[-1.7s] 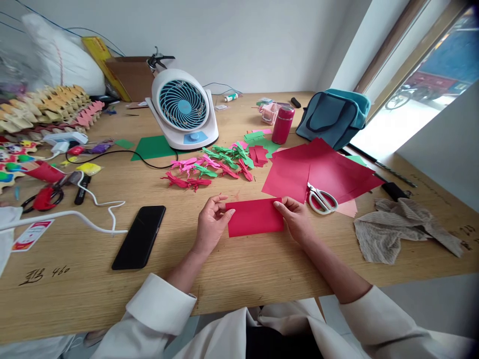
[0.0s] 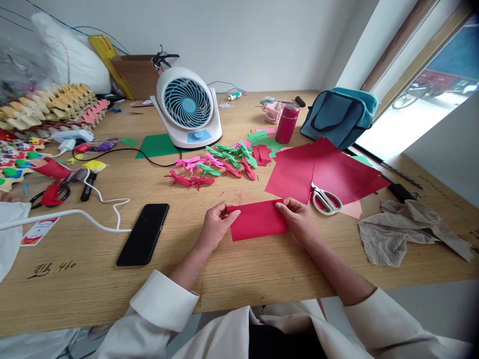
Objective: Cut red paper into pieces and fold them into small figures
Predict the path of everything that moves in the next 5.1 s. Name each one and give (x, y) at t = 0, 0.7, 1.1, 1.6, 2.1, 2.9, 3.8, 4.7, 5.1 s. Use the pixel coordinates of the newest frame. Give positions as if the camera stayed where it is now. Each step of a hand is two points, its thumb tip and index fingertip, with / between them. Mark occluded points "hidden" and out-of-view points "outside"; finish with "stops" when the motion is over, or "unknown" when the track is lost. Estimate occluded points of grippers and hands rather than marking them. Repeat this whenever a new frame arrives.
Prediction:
folded red paper: (258, 219) (256, 224) (256, 225) (256, 232) (256, 236) stops
left hand: (240, 212)/(237, 210) (240, 212)/(236, 215) (240, 213)/(238, 217) (241, 219)/(238, 223) (238, 223)/(239, 225) (249, 226)/(252, 228) (270, 260)/(265, 238) (269, 265)/(267, 238) (267, 266)/(266, 239)
right hand: (277, 204)/(283, 212) (274, 207)/(277, 214) (274, 206)/(278, 214) (269, 214)/(273, 220) (270, 220)/(272, 224) (268, 220)/(267, 224) (268, 220)/(266, 223) (276, 215)/(267, 214) (267, 225)/(256, 226)

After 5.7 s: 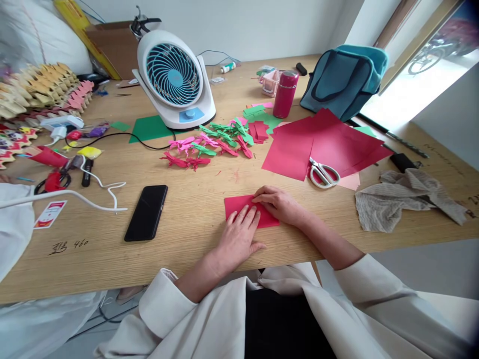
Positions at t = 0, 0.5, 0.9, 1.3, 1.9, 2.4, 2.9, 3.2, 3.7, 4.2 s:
folded red paper: (252, 211) (252, 212) (252, 212) (252, 212) (252, 213) (252, 213) (252, 213) (252, 212) (250, 206) (246, 236)
left hand: (263, 243)/(260, 214) (269, 251)/(259, 213) (269, 252)/(262, 216) (271, 258)/(266, 219) (285, 261)/(280, 223) (273, 263)/(262, 223) (247, 261)/(233, 229) (243, 242)/(239, 224) (247, 232)/(247, 210) (243, 278)/(243, 243)
right hand: (263, 201)/(250, 204) (263, 202)/(251, 203) (264, 202)/(251, 204) (267, 201)/(251, 204) (266, 201)/(252, 204) (267, 201)/(252, 204) (268, 202)/(252, 204) (263, 203)/(252, 205) (267, 198)/(251, 197) (263, 274)/(248, 239)

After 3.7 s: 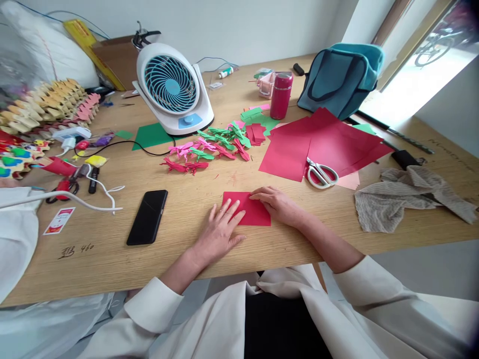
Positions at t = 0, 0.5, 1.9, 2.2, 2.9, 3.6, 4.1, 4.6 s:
folded red paper: (247, 208) (243, 239) (243, 209) (244, 214) (231, 198) (248, 185) (244, 176) (243, 176)
left hand: (244, 235)/(245, 213) (241, 281)/(241, 246) (242, 182)/(242, 188) (244, 184)/(244, 191) (224, 173)/(224, 176) (224, 163)/(232, 165) (239, 174)/(239, 172) (242, 178)/(242, 175)
right hand: (263, 201)/(247, 200) (259, 277)/(244, 242) (245, 190)/(254, 202) (245, 192)/(255, 204) (261, 189)/(263, 202) (260, 177)/(262, 189) (254, 186)/(258, 197) (257, 187)/(268, 198)

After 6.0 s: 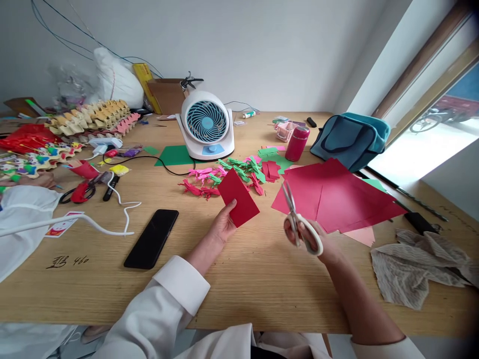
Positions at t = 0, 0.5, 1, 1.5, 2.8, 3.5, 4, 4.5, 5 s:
folded red paper: (238, 197) (234, 196) (234, 196) (235, 197) (237, 198) (237, 198) (243, 201) (242, 201) (246, 205)
white-handled scissors: (297, 220) (284, 243) (283, 244) (283, 242) (281, 235) stops
left hand: (237, 201)/(238, 197) (232, 198)/(234, 195) (232, 198)/(234, 194) (234, 199)/(236, 196) (237, 199)/(237, 196) (237, 199)/(235, 196) (243, 203)/(243, 199) (241, 202)/(242, 199) (246, 205)/(248, 201)
right hand: (296, 224)/(286, 228) (287, 245)/(274, 259) (285, 245)/(274, 260) (284, 243)/(275, 258) (281, 233)/(274, 247) (280, 233)/(274, 248) (281, 232)/(273, 246) stops

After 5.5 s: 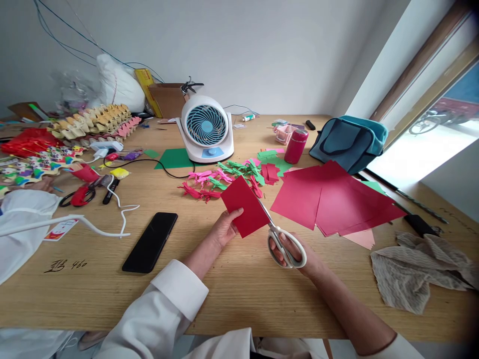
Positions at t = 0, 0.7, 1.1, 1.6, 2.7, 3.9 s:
folded red paper: (245, 206) (249, 211) (249, 210) (252, 212) (249, 211) (242, 208)
left hand: (245, 209)/(246, 204) (244, 208)/(244, 205) (244, 207)/(243, 206) (247, 210)/(247, 206) (241, 205)/(244, 202) (234, 201)/(238, 199)

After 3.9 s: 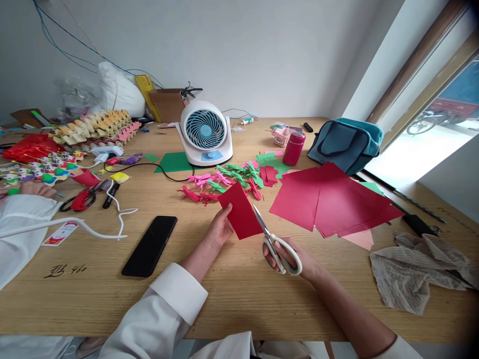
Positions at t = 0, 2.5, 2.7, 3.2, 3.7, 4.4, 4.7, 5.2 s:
folded red paper: (241, 210) (256, 226) (257, 228) (258, 229) (258, 230) (259, 230) (259, 229) (246, 217)
white-handled scissors: (273, 243) (282, 238) (283, 238) (284, 238) (283, 238) (284, 238) (285, 231) (311, 215)
left hand: (233, 203)/(237, 202) (248, 218)/(252, 212) (251, 220)/(253, 214) (253, 221)/(255, 215) (253, 221)/(255, 215) (253, 222)/(256, 216) (253, 222)/(255, 217) (242, 210)/(240, 203)
right hand: (273, 243)/(267, 256) (279, 233)/(278, 255) (280, 233)/(278, 256) (279, 234)/(276, 252) (279, 233)/(278, 253) (280, 232)/(280, 255) (285, 227)/(276, 241) (309, 214)/(297, 220)

